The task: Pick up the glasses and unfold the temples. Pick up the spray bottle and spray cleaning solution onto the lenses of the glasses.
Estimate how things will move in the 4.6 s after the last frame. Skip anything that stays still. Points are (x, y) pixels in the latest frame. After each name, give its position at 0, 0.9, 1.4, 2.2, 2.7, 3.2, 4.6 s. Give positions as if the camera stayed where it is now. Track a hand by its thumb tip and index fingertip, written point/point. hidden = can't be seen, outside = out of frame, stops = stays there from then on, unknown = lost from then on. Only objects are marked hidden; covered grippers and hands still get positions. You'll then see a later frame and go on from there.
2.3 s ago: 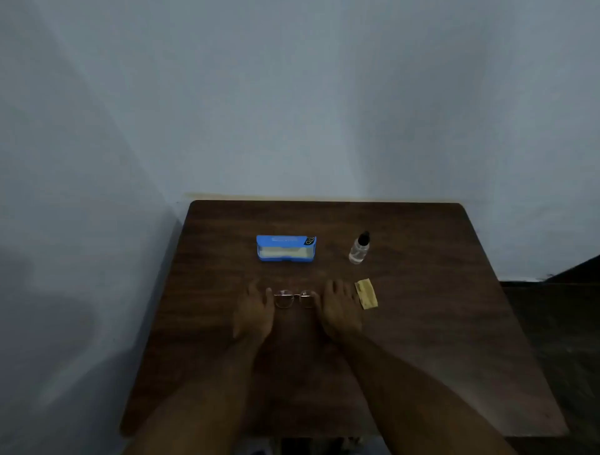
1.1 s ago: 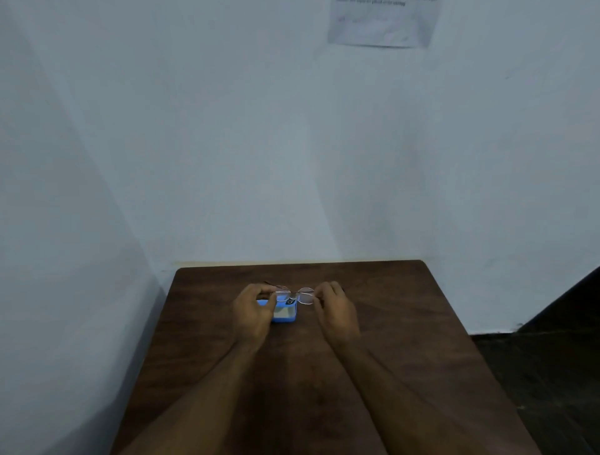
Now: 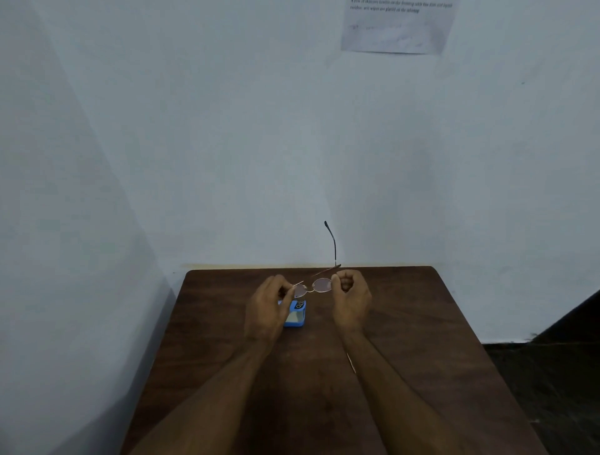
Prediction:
round metal-framed glasses: (311, 288) (300, 284) (296, 282) (311, 311) (302, 319) (305, 297) (290, 318)
small clear spray bottle with black top: (344, 312) (344, 312) (344, 312) (344, 312) (344, 312) (346, 305) (302, 341)
left hand: (292, 292)/(289, 294) (279, 273)/(275, 278) (269, 277)/(269, 279) (284, 314)/(287, 308) (277, 325)/(279, 320) (281, 303)/(282, 299) (260, 323)/(262, 316)
right hand: (336, 277)/(337, 278) (324, 281)/(326, 276) (322, 275)/(324, 272) (341, 299)/(338, 308) (350, 317)/(364, 301) (342, 303)/(347, 291) (295, 352)/(291, 313)

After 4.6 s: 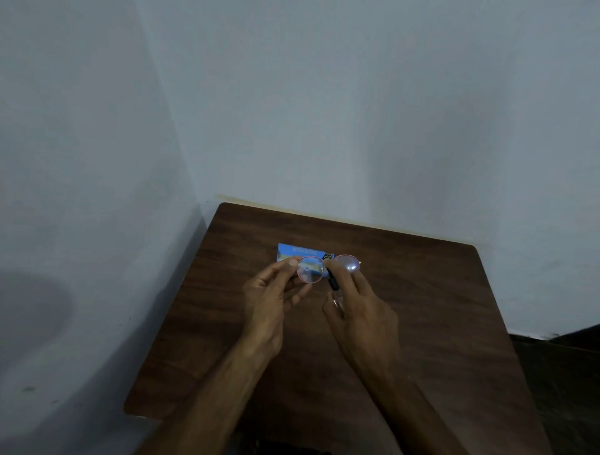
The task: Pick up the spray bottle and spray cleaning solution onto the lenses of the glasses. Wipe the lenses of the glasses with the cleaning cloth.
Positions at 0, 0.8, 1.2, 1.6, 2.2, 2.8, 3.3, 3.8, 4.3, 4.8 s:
round metal-framed glasses: (327, 266) (315, 271) (319, 272) (329, 281) (338, 293) (338, 295) (324, 290) (322, 277) (324, 277) (344, 256)
small clear spray bottle with black top: (337, 292) (362, 296) (378, 304) (435, 339) (426, 345) stops
yellow cleaning cloth: (375, 316) (375, 316) (375, 316) (375, 316) (375, 316) (375, 316) (372, 309) (357, 322) (327, 260) (313, 264)
left hand: (295, 266)/(298, 259) (284, 268)/(286, 261) (288, 268)/(290, 262) (300, 277)/(304, 271) (309, 287)/(313, 281) (309, 291)/(314, 286) (295, 288)/(299, 283) (293, 277)/(297, 272) (314, 272)/(319, 266) (306, 262)/(314, 255)
right hand: (326, 301)/(330, 263) (350, 297)/(358, 264) (361, 307)/(387, 272) (417, 332)/(435, 325) (405, 339)/(427, 331) (363, 364)/(374, 368) (382, 315)/(388, 309) (360, 321)/(360, 316) (329, 275)/(329, 266) (318, 286)/(315, 267)

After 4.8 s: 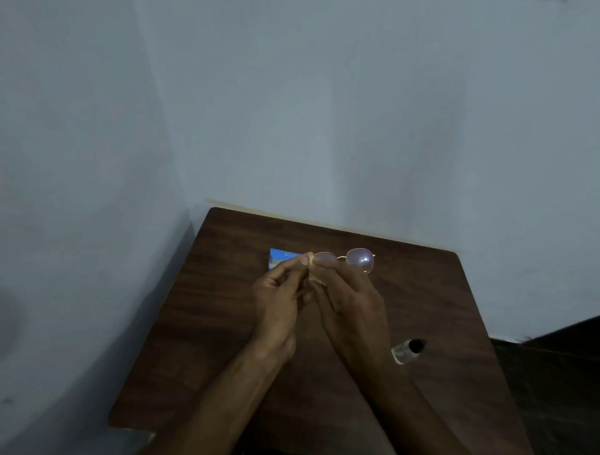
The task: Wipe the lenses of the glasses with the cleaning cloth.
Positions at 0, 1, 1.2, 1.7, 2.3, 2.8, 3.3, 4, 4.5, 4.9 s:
round metal-framed glasses: (342, 259) (360, 241) (321, 247) (350, 226) (367, 222) (359, 233) (363, 224) (349, 212) (338, 217) (321, 214)
yellow cleaning cloth: (312, 266) (328, 243) (331, 239) (343, 237) (356, 229) (367, 226) (392, 226) (381, 207) (350, 212) (348, 213)
left hand: (305, 264)/(312, 257) (310, 252)/(315, 243) (311, 245)/(316, 237) (318, 235)/(319, 227) (335, 229)/(335, 225) (345, 232)/(344, 227) (332, 230)/(333, 222) (315, 215)/(316, 209) (305, 215)/(305, 209) (287, 217)/(287, 211)
right hand: (317, 288)/(314, 269) (327, 267)/(316, 255) (333, 252)/(331, 236) (350, 251)/(344, 238) (369, 243)/(360, 228) (366, 251)/(377, 230) (389, 232)/(393, 220) (384, 213)/(385, 199) (354, 226)/(354, 210) (347, 222)/(348, 207)

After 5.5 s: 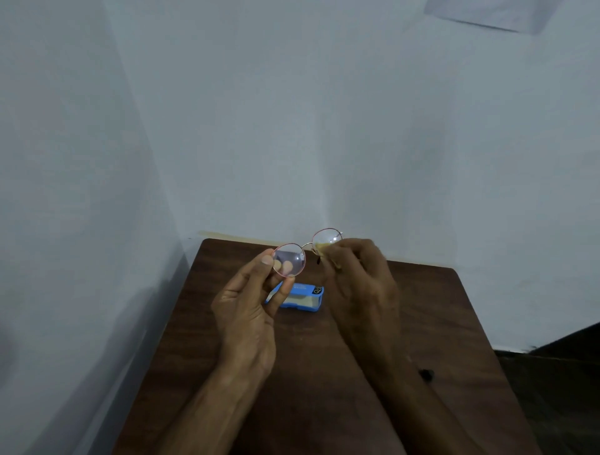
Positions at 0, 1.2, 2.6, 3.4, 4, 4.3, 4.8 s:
round metal-framed glasses: (308, 250) (315, 265) (345, 247) (332, 264) (328, 258) (329, 255) (322, 267)
yellow cleaning cloth: (324, 250) (332, 259) (319, 287) (356, 245) (360, 257) (361, 248) (334, 271)
left hand: (268, 262)/(271, 254) (285, 271)/(284, 259) (298, 274)/(302, 264) (300, 278)/(299, 265) (293, 271)/(290, 259) (294, 267)/(293, 256) (304, 272)/(301, 261)
right hand: (335, 260)/(333, 253) (334, 264)/(333, 260) (311, 282)/(309, 275) (357, 253)/(359, 248) (360, 260)/(359, 245) (362, 248)/(361, 241) (337, 269)/(332, 264)

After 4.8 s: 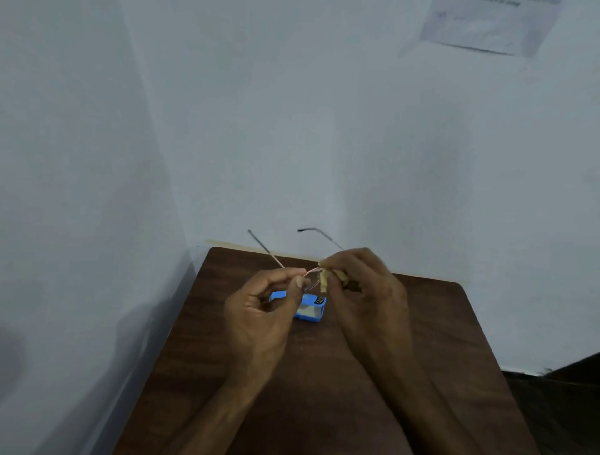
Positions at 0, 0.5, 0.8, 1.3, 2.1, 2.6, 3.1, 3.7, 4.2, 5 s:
round metal-framed glasses: (317, 274) (317, 281) (323, 275) (333, 274) (326, 284) (310, 286) (328, 276) (324, 271) (307, 276) (315, 266)
yellow cleaning cloth: (329, 279) (332, 286) (336, 288) (346, 291) (340, 281) (319, 284) (304, 307) (318, 301) (318, 278) (314, 292)
left hand: (299, 279)/(298, 269) (303, 285)/(303, 276) (302, 287)/(303, 278) (298, 289)/(297, 279) (295, 294)/(297, 282) (294, 295)/(295, 285) (289, 292)/(292, 284) (289, 286)/(290, 278) (292, 284)/(294, 276) (285, 280)/(287, 273)
right hand: (332, 277)/(327, 271) (332, 286)/(333, 275) (333, 287)/(334, 277) (352, 289)/(350, 282) (348, 275)/(347, 270) (322, 294)/(321, 284) (301, 306)/(300, 291) (304, 301)/(309, 295) (312, 281)/(323, 253) (300, 291)/(322, 234)

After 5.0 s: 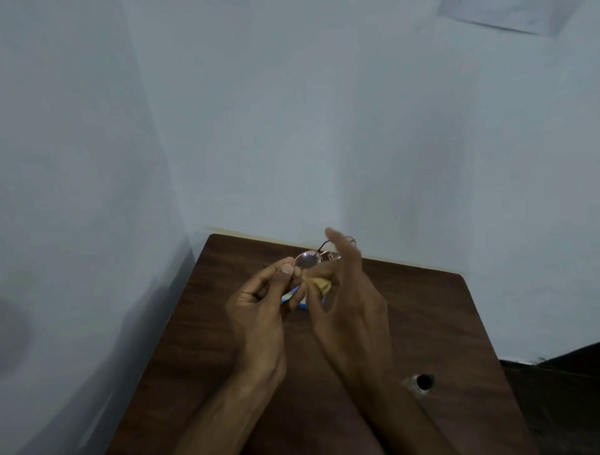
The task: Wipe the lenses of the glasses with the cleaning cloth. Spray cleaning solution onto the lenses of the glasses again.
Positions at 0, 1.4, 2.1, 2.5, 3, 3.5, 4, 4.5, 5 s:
round metal-framed glasses: (320, 257) (325, 263) (319, 269) (319, 279) (341, 324) (342, 331) (343, 308) (352, 307) (360, 316)
yellow cleaning cloth: (321, 285) (368, 256) (355, 264) (351, 285) (357, 394) (364, 394) stops
left hand: (288, 270)/(291, 263) (284, 274)/(286, 264) (279, 278)/(281, 270) (280, 286)/(281, 277) (302, 330)/(304, 318) (308, 333)/(303, 314) (304, 312)/(301, 302) (317, 308)/(314, 301) (324, 318)/(321, 310)
right hand: (304, 282)/(329, 225) (359, 250)/(403, 191) (343, 258)/(385, 194) (346, 281)/(362, 244) (361, 395)/(358, 389) (390, 316)/(371, 313) (380, 314)/(379, 308) (392, 318)/(394, 302) (409, 391)/(429, 366)

